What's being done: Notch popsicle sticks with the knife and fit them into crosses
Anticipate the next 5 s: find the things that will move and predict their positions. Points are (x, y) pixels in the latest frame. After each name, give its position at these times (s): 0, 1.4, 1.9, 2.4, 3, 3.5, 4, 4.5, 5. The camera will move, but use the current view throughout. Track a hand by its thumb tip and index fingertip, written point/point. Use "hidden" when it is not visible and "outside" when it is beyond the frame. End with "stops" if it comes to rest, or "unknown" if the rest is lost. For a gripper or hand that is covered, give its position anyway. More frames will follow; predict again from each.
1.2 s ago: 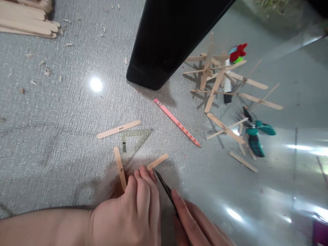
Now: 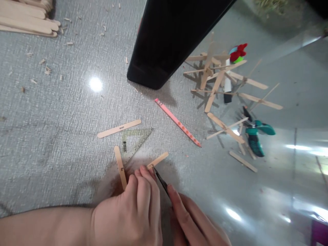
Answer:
yellow and black utility knife: hidden (176, 201) (198, 205) (201, 183) (200, 179) stops
wooden popsicle stick: (151, 165) (150, 165) (150, 165) (173, 181) (171, 194) (162, 198) (163, 189) (160, 195) (163, 180)
left hand: (151, 200)/(155, 179) (152, 199)/(155, 178) (150, 194)/(155, 177) (160, 183)/(164, 181) (156, 193)/(164, 196) (166, 201)/(156, 198) (164, 193)/(163, 194) (161, 191)/(166, 196) (158, 184)/(163, 181)

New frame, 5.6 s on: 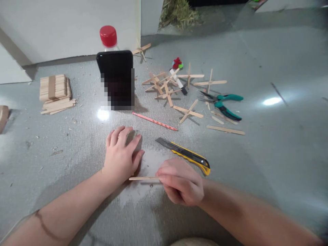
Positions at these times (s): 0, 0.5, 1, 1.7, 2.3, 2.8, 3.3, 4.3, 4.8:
yellow and black utility knife: (185, 153) (185, 153) (185, 153) (185, 153) (185, 153) (185, 153) (184, 153) (213, 175) (203, 206)
wooden popsicle stick: (149, 179) (147, 181) (146, 180) (144, 160) (144, 151) (146, 160) stops
left hand: (140, 149)/(141, 138) (138, 145)/(139, 149) (117, 147)/(114, 137) (138, 161)/(135, 155) (137, 156)/(136, 152) (141, 161)/(139, 160) (141, 160)/(143, 164) (142, 160)/(143, 160) (141, 157)/(143, 159)
right hand: (168, 184)/(156, 182) (165, 186)/(155, 185) (163, 179)/(155, 183) (159, 168)/(152, 169) (156, 153)/(151, 150) (164, 158)/(159, 154) (185, 157)/(184, 146) (199, 202)/(197, 157) (179, 189)/(167, 180)

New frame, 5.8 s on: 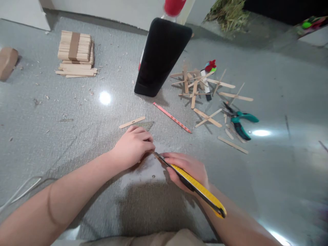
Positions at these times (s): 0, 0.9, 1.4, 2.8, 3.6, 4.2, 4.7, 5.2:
yellow and black utility knife: (191, 183) (189, 185) (178, 192) (181, 200) (187, 202) (185, 203) (187, 204) (189, 204)
wooden popsicle stick: (153, 152) (154, 153) (154, 153) (168, 166) (167, 171) stops
left hand: (147, 147)/(151, 153) (152, 147)/(150, 151) (152, 148)/(150, 152) (163, 164)/(164, 166) (165, 167)/(169, 172) stops
right hand: (168, 167)/(163, 161) (169, 167)/(161, 165) (162, 173)/(158, 165) (164, 188)/(168, 189) (176, 194)/(173, 196) (173, 194)/(174, 197) (173, 195)/(171, 194) (178, 198)/(169, 193)

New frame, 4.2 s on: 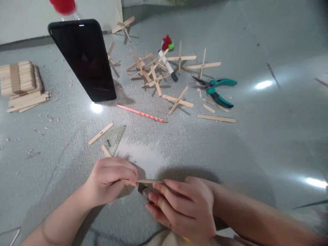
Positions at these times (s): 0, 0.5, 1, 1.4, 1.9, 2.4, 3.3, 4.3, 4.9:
yellow and black utility knife: (164, 210) (164, 212) (164, 212) (167, 211) (167, 212) (174, 224) (175, 220) (172, 173) (169, 182)
wooden popsicle stick: (141, 181) (142, 182) (142, 181) (142, 176) (139, 173) (140, 166) (138, 169) (135, 157) (135, 157)
left hand: (135, 178)/(137, 185) (134, 179)/(136, 185) (134, 180)/(136, 186) (137, 178)/(139, 180) (136, 174)/(138, 175) (131, 171)/(133, 175) (134, 171)/(136, 172) (130, 154)/(133, 157) (129, 153)/(133, 158)
right hand: (153, 203)/(158, 203) (152, 204)/(152, 202) (156, 207)/(150, 202) (154, 210)/(147, 203) (149, 202)/(147, 200) (152, 208)/(153, 211) (154, 199)/(156, 203) (149, 168)/(143, 168) (149, 171)/(137, 173)

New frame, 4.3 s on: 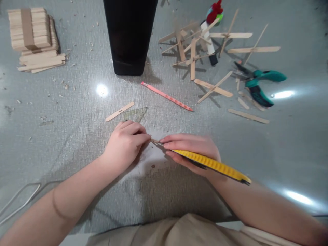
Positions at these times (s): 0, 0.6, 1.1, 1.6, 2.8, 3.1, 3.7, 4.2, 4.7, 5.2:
yellow and black utility knife: (201, 161) (197, 170) (189, 184) (188, 192) (200, 203) (226, 182) (225, 167) (221, 165) (212, 169) (204, 171)
wooden popsicle stick: (152, 140) (152, 141) (154, 143) (158, 148) (155, 139) stops
left hand: (147, 137)/(150, 140) (147, 136)/(149, 141) (149, 138)/(149, 142) (151, 145)/(156, 149) unknown
right hand: (170, 153)/(165, 151) (170, 155)/(159, 155) (164, 163)/(160, 161) (168, 173)/(162, 172) (176, 183)/(174, 187) (192, 158)/(189, 160) (184, 149)/(177, 143) (178, 148)/(177, 142) (172, 147)/(168, 143) (169, 148)/(163, 146)

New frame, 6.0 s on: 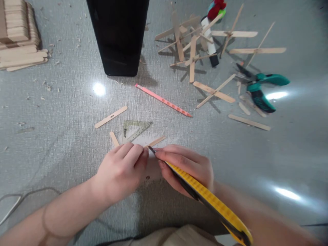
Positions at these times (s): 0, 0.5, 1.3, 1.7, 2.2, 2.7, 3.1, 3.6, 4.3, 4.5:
yellow and black utility knife: (200, 193) (193, 198) (198, 193) (195, 193) (189, 195) (188, 194) (190, 191) (199, 188) (195, 188) (194, 188)

